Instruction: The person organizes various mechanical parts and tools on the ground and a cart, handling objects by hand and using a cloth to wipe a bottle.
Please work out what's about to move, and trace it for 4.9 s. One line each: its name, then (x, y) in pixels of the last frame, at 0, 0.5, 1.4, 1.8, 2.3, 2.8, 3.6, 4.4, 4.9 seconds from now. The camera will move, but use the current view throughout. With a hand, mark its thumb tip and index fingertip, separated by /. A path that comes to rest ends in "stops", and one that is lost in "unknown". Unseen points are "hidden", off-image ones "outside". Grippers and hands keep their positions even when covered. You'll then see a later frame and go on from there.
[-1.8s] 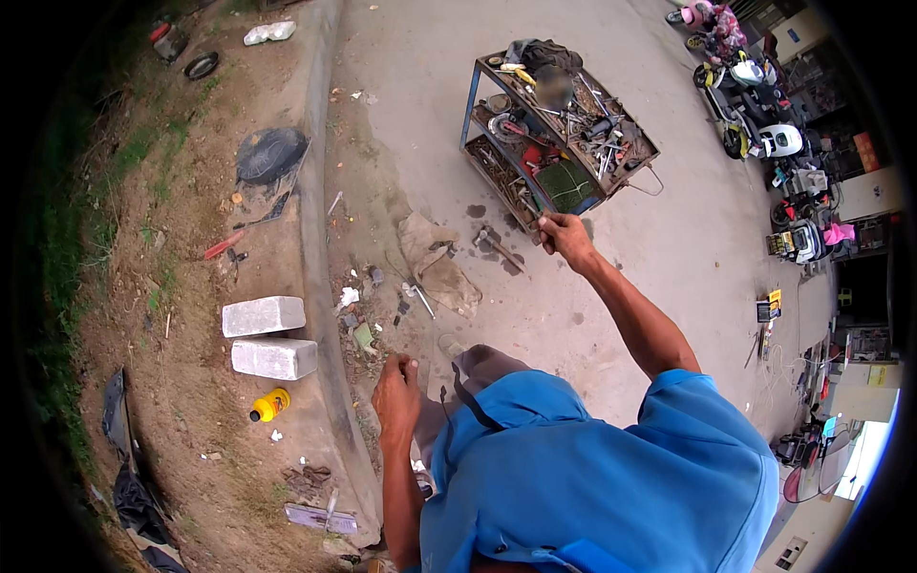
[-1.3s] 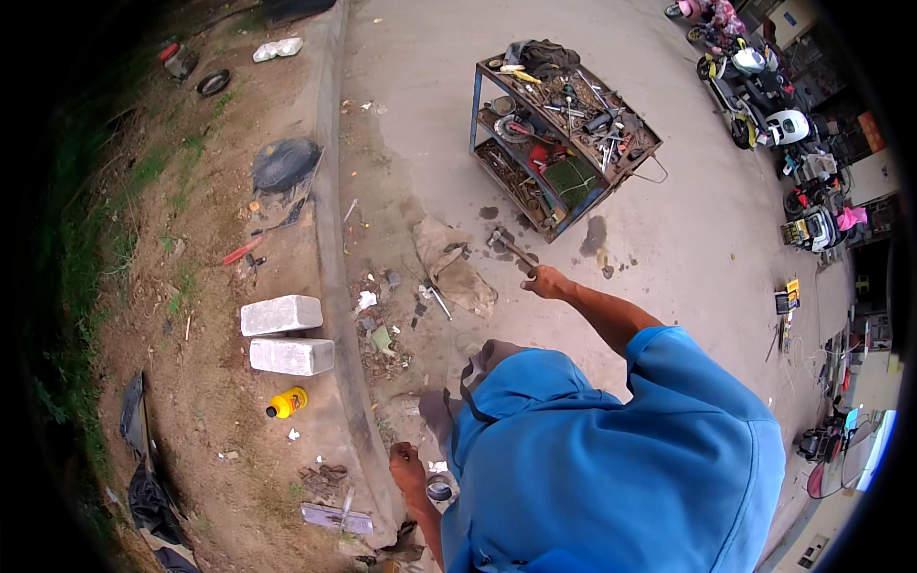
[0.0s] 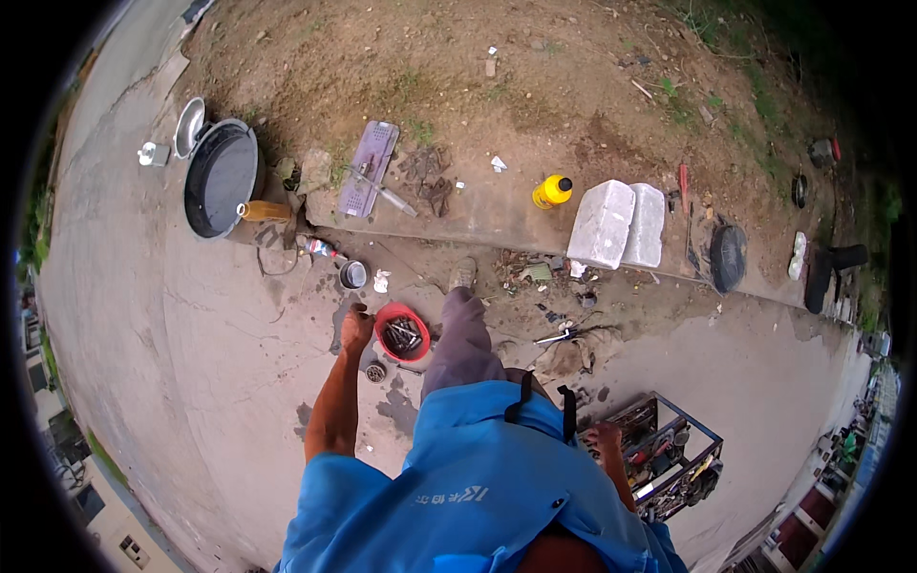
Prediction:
gold plastic oil bottle: (265, 211) (265, 211) (263, 211) (301, 177) (489, 148) (502, 181) (604, 312) (553, 515) (487, 558)
left hand: (374, 315)/(363, 305) (370, 290)/(359, 283) (237, 221)/(226, 222) (266, 202)/(262, 192) (445, 200)/(446, 182) (513, 220)/(519, 206) (518, 297)/(510, 278) (469, 476)/(457, 472) (445, 524)/(434, 522)
right hand: (594, 423)/(591, 424) (573, 221)/(583, 205) (564, 205)/(571, 209) (555, 193)/(569, 203) (557, 203)/(568, 200) (555, 235)/(573, 216) (547, 355)/(564, 338) (613, 497)/(629, 499) (602, 471)/(618, 460)

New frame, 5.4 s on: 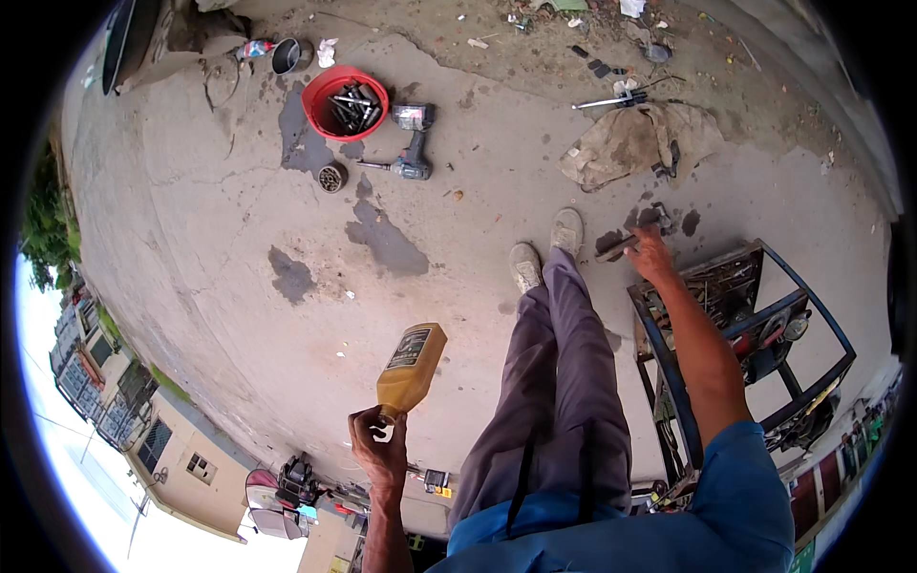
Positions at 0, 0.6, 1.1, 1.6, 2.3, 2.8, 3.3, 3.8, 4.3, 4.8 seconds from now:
gold plastic oil bottle: (410, 370) (435, 342) (438, 346) (340, 452) (224, 567) (182, 495) (138, 467) (121, 423) (126, 502) outside
large beige cloth: (638, 143) (651, 145) (699, 256) (601, 493) (273, 525) (200, 529) (142, 443) (131, 402) (124, 462) outside
left hand: (403, 414)/(383, 409) (425, 395)/(401, 384) (429, 408)/(401, 399) (455, 497)/(428, 500) (241, 566)/(219, 563) (192, 465)/(184, 431) (182, 434)/(186, 391) (162, 393)/(163, 363) (155, 498)/(121, 475) outside/(209, 554)
right hand: (630, 252)/(636, 229) (619, 193)/(625, 182) (761, 309)/(757, 293) (497, 541)/(479, 495) (263, 536)/(222, 533) (210, 541)/(179, 518) (156, 522)/(112, 485) (134, 511)/(87, 463) (162, 536)/(105, 514) outside

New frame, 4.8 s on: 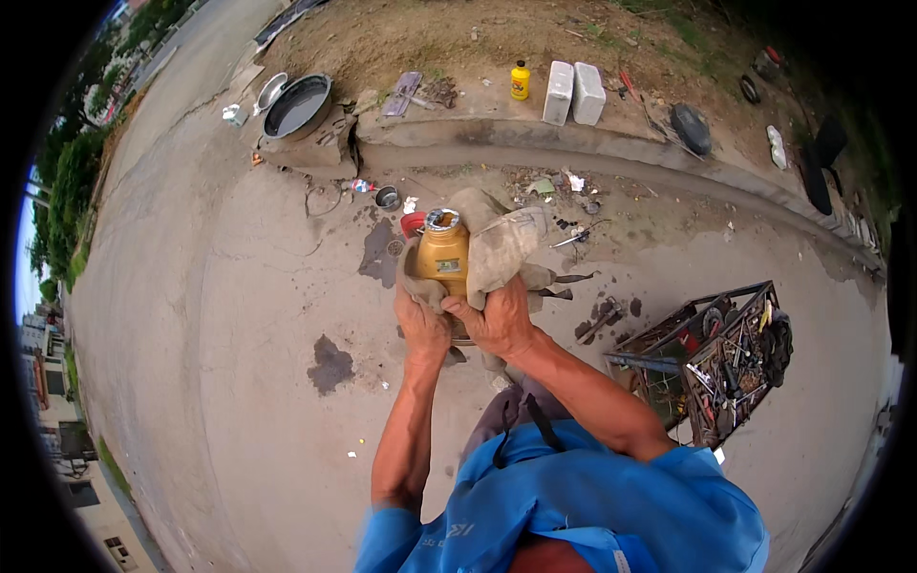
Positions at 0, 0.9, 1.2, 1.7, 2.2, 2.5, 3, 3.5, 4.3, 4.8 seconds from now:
gold plastic oil bottle: (444, 258) (625, 280) (678, 288) (684, 263) (651, 291) (686, 313) (661, 334) (658, 340) (724, 466) (719, 494)
large beige cloth: (490, 258) (524, 253) (553, 223) (570, 212) (570, 236) (616, 243) (566, 312) (541, 288) (656, 279) (643, 265)
left hand: (440, 278)/(417, 248) (585, 304)/(544, 257) (655, 333)/(610, 270) (630, 303)/(611, 266) (602, 287)/(596, 269) (659, 339)/(664, 283) (642, 353)/(644, 292) (644, 353)/(651, 306) (783, 289)/(789, 274) (730, 288)/(734, 271)
right hand: (439, 303)/(469, 244) (680, 313)/(670, 282) (707, 339)/(706, 309) (685, 332)/(693, 308) (707, 351)/(657, 328) (737, 354)/(700, 338) (679, 376)/(699, 349) (642, 381)/(677, 356) (711, 474)/(724, 473) (714, 495)/(718, 506)

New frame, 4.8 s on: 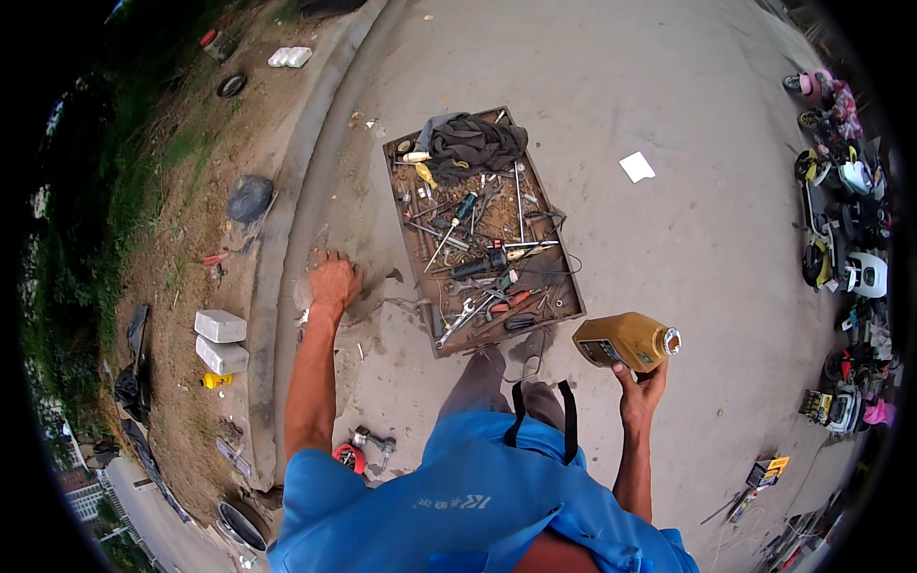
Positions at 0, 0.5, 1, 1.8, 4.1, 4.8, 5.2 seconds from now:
gold plastic oil bottle: (623, 342) (631, 365) (624, 337) (627, 346) (625, 363) (627, 397) (644, 433)
dark rag: (477, 145) (489, 147) (509, 254) (505, 184) (459, 189) (472, 193) (472, 193)
grey-blue rag: (434, 130) (434, 130) (434, 130) (447, 144) hidden (434, 180) (434, 180)
black angle grinder: (480, 265) (480, 265) (480, 265) (480, 265) (480, 265) (480, 265) (445, 238)
left hand: (360, 270)/(343, 258) (472, 179)/(460, 129) (461, 279)/(473, 249) (482, 191)/(476, 170) (449, 210)/(435, 182) (504, 294)/(516, 259) (479, 244)/(484, 224)
right hand: (613, 364)/(645, 339) (614, 382)/(651, 368) (611, 355)/(647, 340) (613, 366)/(648, 349) (607, 381)/(644, 370) (611, 414)/(648, 400) (629, 449)/(662, 437)

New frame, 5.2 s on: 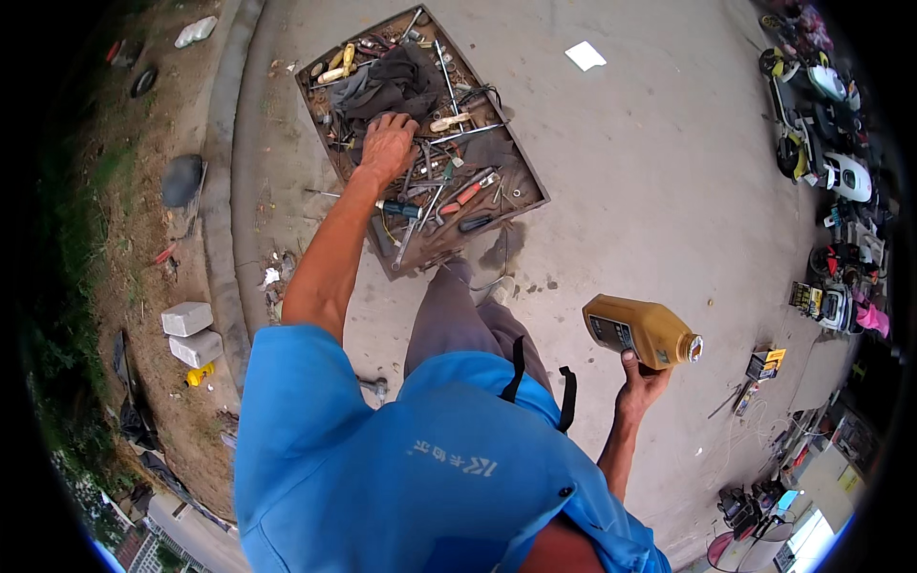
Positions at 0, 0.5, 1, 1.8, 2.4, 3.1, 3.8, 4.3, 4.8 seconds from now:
gold plastic oil bottle: (640, 331) (641, 329) (640, 327) (610, 307) (629, 305) (466, 214) (260, 253) (240, 316) (196, 390)
black angle grinder: (370, 149) (381, 163) (381, 163) (381, 163) (381, 163) hidden hidden hidden hidden
left hand: (413, 149)/(414, 126) (461, 201)/(470, 184) (459, 255)/(454, 235) (490, 261)/(483, 258) (431, 352)/(425, 351) (407, 356)/(412, 357) (419, 362)/(420, 364) (391, 358)/(391, 359) (401, 402)/(405, 403)
right hand: (627, 351)/(662, 333) (627, 353)/(663, 328) (628, 350)/(662, 323) (610, 327)/(636, 293) (625, 325)/(656, 288) (494, 230)/(518, 171) (345, 208)/(335, 155) (322, 260)/(300, 221) (247, 308)/(225, 277)

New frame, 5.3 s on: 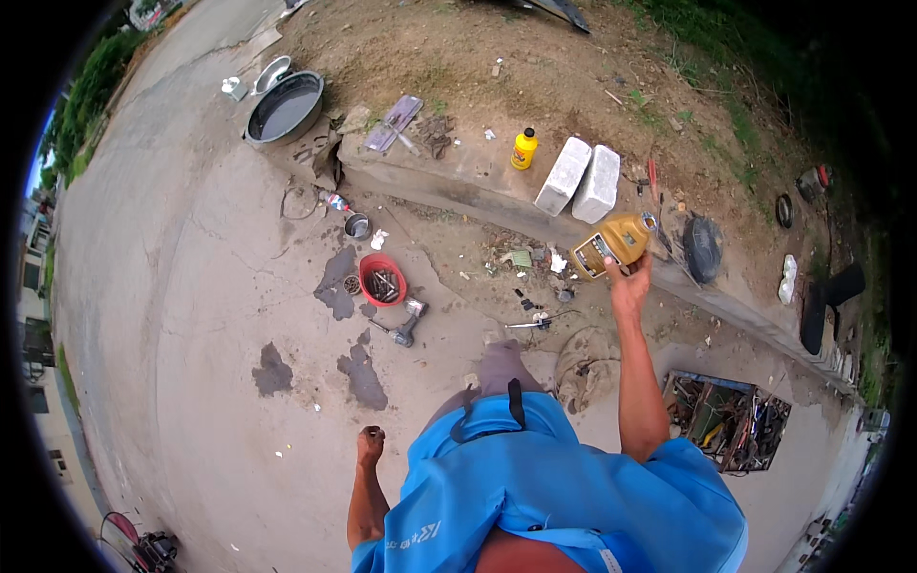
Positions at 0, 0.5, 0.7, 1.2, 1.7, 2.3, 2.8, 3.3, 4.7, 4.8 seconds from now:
gold plastic oil bottle: (612, 245) (589, 162) (585, 167) (582, 171) (582, 171) (582, 171) (582, 171) (582, 171) hidden hidden
left hand: (379, 430)/(378, 429) (391, 467)/(390, 466) (404, 465)/(401, 464) (431, 460)/(429, 461) (413, 464)/(412, 465) (385, 467)/(385, 467) (388, 463)/(387, 464) (460, 478)/(461, 481) (370, 486)/(372, 487) (359, 480)/(362, 482)
right hand: (608, 258)/(634, 243) (589, 185)/(611, 178) (587, 191)/(609, 184) (597, 233)/(621, 226) (578, 344)/(590, 329) (555, 384)/(561, 368) (547, 343)/(552, 328) (555, 325)/(559, 310) (431, 308)/(435, 298) (419, 308)/(422, 301)

